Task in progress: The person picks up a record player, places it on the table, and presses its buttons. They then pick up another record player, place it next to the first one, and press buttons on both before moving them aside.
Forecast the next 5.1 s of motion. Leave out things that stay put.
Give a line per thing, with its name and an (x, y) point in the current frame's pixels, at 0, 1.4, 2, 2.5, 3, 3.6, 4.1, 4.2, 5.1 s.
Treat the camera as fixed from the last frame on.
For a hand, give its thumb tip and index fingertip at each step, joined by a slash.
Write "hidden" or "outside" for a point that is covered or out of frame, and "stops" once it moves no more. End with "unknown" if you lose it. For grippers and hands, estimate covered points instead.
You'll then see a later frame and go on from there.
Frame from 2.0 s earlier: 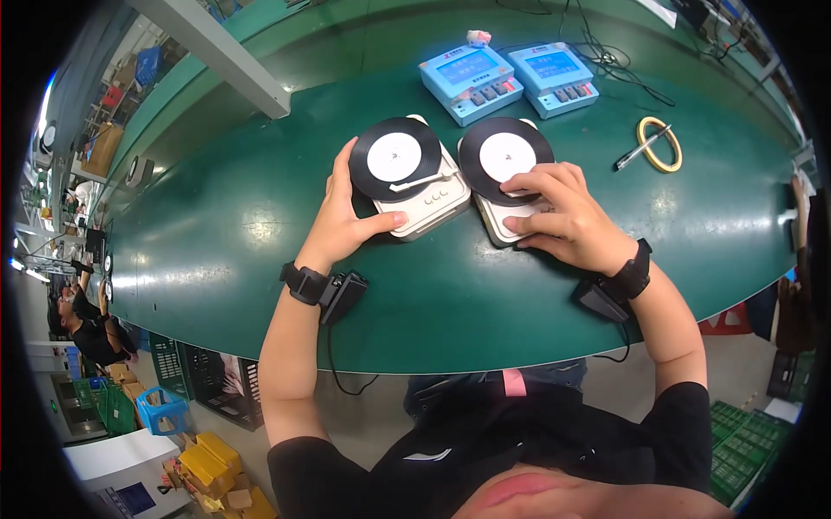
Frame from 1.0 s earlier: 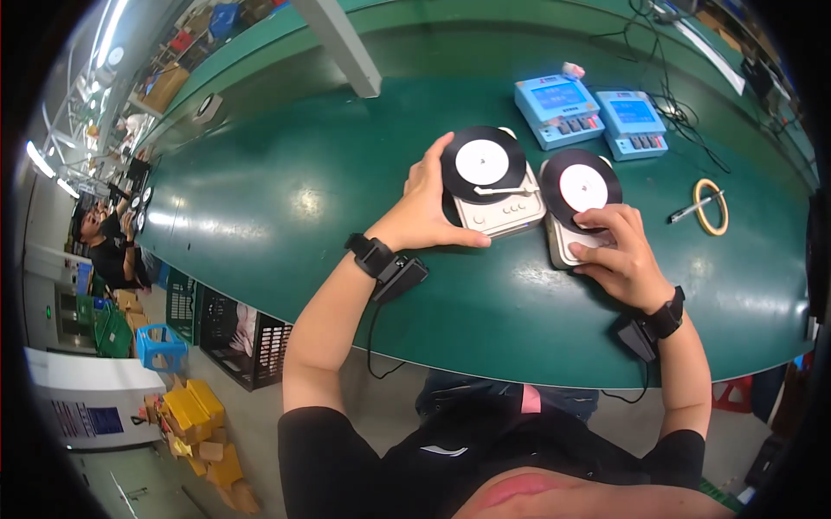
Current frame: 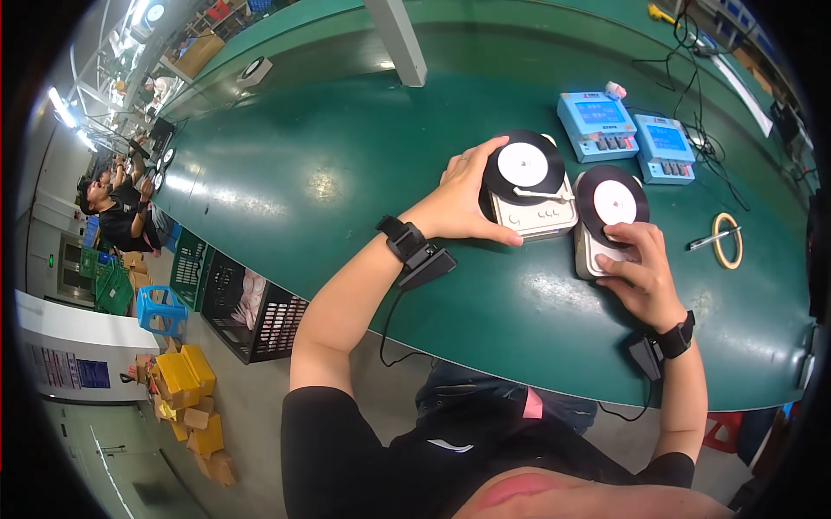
cream mini record player with black disc: (612, 221) (671, 213) (708, 247) (787, 288) (794, 295) stops
cream mini record player with black disc: (531, 183) (531, 183) (531, 183) (531, 183) (606, 216) (618, 221) (625, 223) stops
left hand: (513, 242)/(502, 138) (497, 251)/(493, 137) (503, 261)/(505, 145) (513, 263)/(518, 152) (570, 225)/(578, 156) (565, 191)/(572, 163) (565, 193)/(577, 166) stops
right hand: (607, 282)/(603, 261) (679, 263)/(690, 206) (724, 251)/(734, 213) (787, 301)/(801, 308) (699, 208)/(700, 177) (634, 247)/(646, 192) (628, 252)/(642, 195) unknown

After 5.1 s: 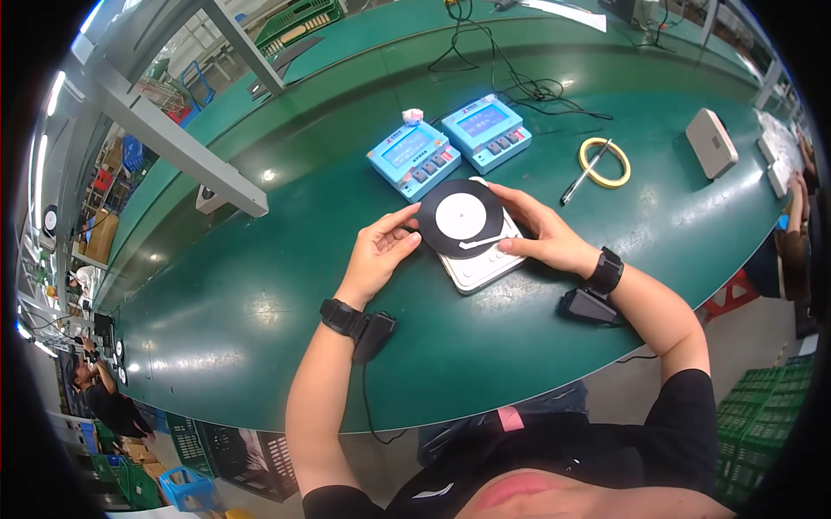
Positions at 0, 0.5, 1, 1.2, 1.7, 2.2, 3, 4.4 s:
cream mini record player with black disc: (212, 197) (212, 197) (212, 197) (212, 197) (212, 197) (212, 197) (317, 122) (399, 256)
left hand: (417, 238)/(419, 205) (418, 238)/(418, 205) (420, 239)/(422, 205) (421, 240)/(423, 207) (421, 240)/(421, 207) (361, 199)/(355, 166) (291, 148)/(300, 99) (385, 286)/(339, 205)

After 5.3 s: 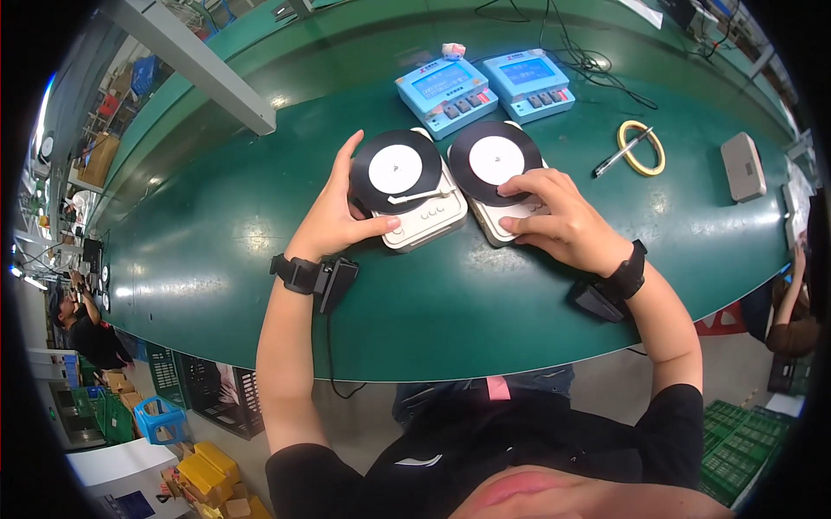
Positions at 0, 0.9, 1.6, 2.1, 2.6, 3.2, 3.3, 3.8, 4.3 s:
cream mini record player with black disc: (500, 179) (500, 179) (500, 179) (500, 179) (500, 179) (500, 179) (500, 179) (541, 158) (570, 139)
left hand: (398, 222)/(357, 133) (364, 173)/(358, 138) (373, 168)/(375, 153) (369, 162)/(378, 154) (369, 161)/(377, 153) (367, 160)/(377, 154) (367, 160)/(377, 154) (364, 163)/(374, 156) (338, 163)/(351, 155)
right hand: (521, 241)/(510, 227) (522, 242)/(516, 229) (531, 240)/(519, 226) (532, 237)/(521, 224) (532, 238)/(520, 224) (531, 238)/(518, 224) (533, 237)/(519, 223) (585, 215)/(579, 167) (555, 183)/(577, 129)

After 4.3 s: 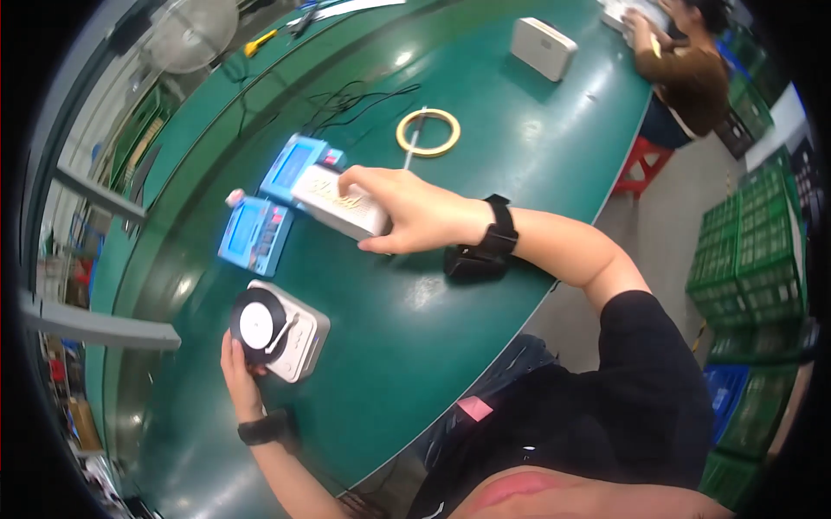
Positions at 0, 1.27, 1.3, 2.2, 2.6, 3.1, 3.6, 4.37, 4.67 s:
cream mini record player with black disc: (343, 204) (559, 45) (552, 45) stops
cream mini record player with black disc: (277, 331) (277, 331) (302, 320) (319, 313) (321, 314) (330, 316) stops
left hand: (234, 337)/(240, 322) (248, 334)/(251, 320) (256, 328)/(259, 315) (302, 341)/(276, 296) (307, 343)/(282, 296) (305, 348)/(283, 301) (298, 343)/(284, 302) (298, 339)/(285, 299) unknown
right hand: (365, 243)/(346, 187) (516, 51)/(525, 22) (503, 61)/(510, 27) (369, 322)/(318, 255) (366, 311)/(319, 257) (370, 306)/(320, 260) stops

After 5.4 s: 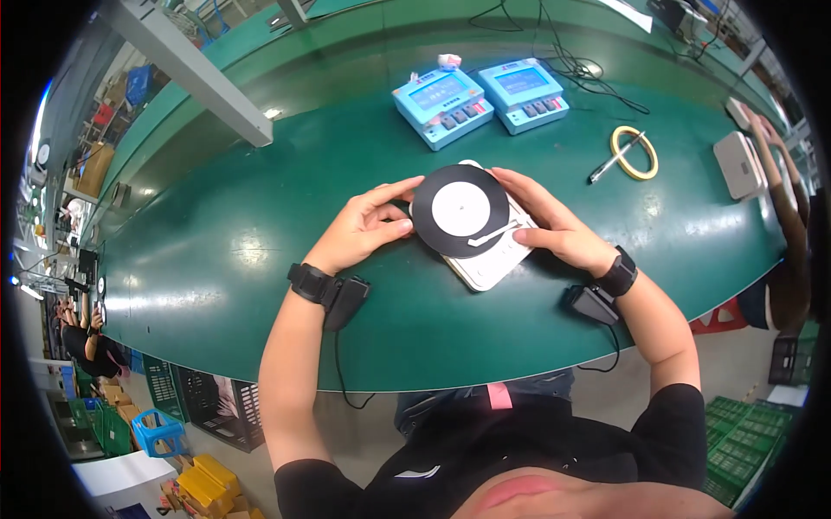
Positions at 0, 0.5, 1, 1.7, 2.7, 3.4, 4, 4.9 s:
cream mini record player with black disc: (473, 224) (473, 224) (473, 224) (473, 224) (473, 224) (483, 225) (665, 123) (716, 169)
left hand: (410, 226)/(422, 181) (410, 226)/(420, 180) (412, 224)/(420, 175) (421, 223)/(428, 176) (423, 220)/(430, 175) (418, 218)/(427, 175) (400, 220)/(403, 178) unknown
right hand: (516, 239)/(493, 173) (512, 251)/(487, 184) (509, 255)/(485, 187) (511, 291)/(502, 274) (510, 285)/(504, 267) (513, 289)/(510, 269) (661, 157)/(674, 148) (738, 186)/(736, 180)

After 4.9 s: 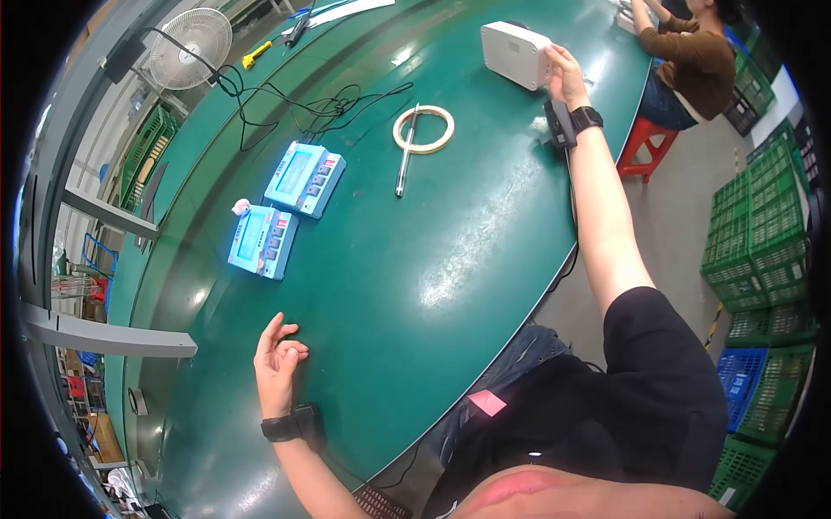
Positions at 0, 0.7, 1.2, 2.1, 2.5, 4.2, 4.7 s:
cream mini record player with black disc: (517, 54) (522, 57) (559, 46) stops
right hand: (546, 46)/(542, 42) (527, 60)/(543, 36) (568, 52)/(589, 55) (546, 45)/(549, 45) (538, 49)/(549, 40) unknown

